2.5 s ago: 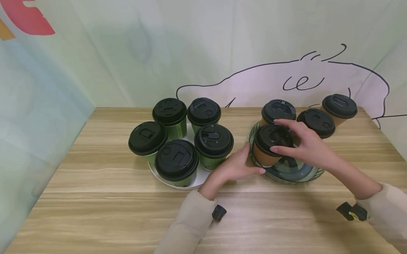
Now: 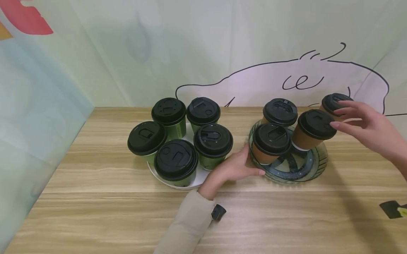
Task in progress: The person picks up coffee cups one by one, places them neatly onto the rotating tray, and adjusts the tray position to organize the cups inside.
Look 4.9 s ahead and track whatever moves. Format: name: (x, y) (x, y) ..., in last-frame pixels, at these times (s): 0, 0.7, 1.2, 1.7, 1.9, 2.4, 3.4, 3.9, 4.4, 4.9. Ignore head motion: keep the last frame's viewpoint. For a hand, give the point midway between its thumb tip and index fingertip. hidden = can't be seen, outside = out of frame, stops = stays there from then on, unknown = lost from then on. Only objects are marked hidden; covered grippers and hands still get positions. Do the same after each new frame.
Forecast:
brown coffee cup with black lid: (270, 144) (269, 142) (268, 141) (267, 140) (267, 140) (267, 139) (265, 136) stops
right hand: (326, 114) (332, 115) (331, 116) (332, 118) (332, 117) (335, 116) (338, 110) (336, 107) (336, 104) (335, 100)

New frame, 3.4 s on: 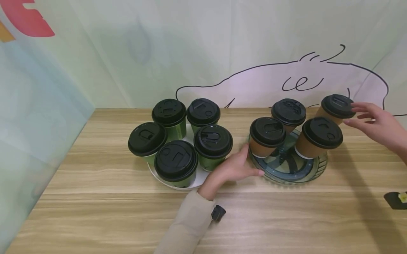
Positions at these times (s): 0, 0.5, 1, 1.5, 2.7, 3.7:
right hand: (338, 111) (336, 108) (336, 105) (335, 101) (329, 99) (332, 105)

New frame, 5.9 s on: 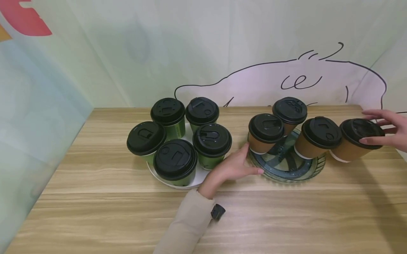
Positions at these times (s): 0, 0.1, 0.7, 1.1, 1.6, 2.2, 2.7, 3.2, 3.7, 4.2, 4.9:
brown coffee cup with black lid: (356, 140) (357, 141) (361, 152) (362, 160) (356, 162) (348, 163) (323, 156) (306, 153) (300, 153) (297, 155) (296, 155)
right hand: (348, 125) (350, 126) (353, 138) (354, 146) (352, 149) (342, 151) (318, 147) (303, 146) (294, 147) (290, 150) (289, 151)

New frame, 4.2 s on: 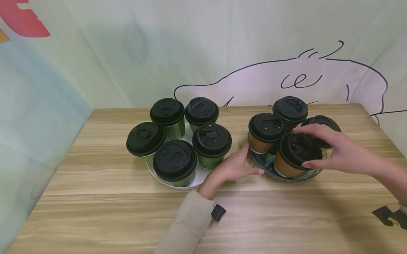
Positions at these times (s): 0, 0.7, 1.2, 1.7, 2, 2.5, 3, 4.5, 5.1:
right hand: (290, 150) (289, 151) (290, 151) (290, 151) (290, 150) (293, 147) (300, 138) (310, 127) (311, 126)

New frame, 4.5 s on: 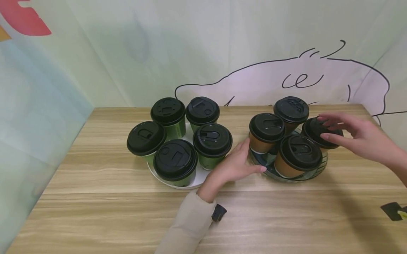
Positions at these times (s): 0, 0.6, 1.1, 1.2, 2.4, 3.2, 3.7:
right hand: (311, 128) (312, 127) (312, 126) (313, 126) (316, 125) (321, 122) unknown

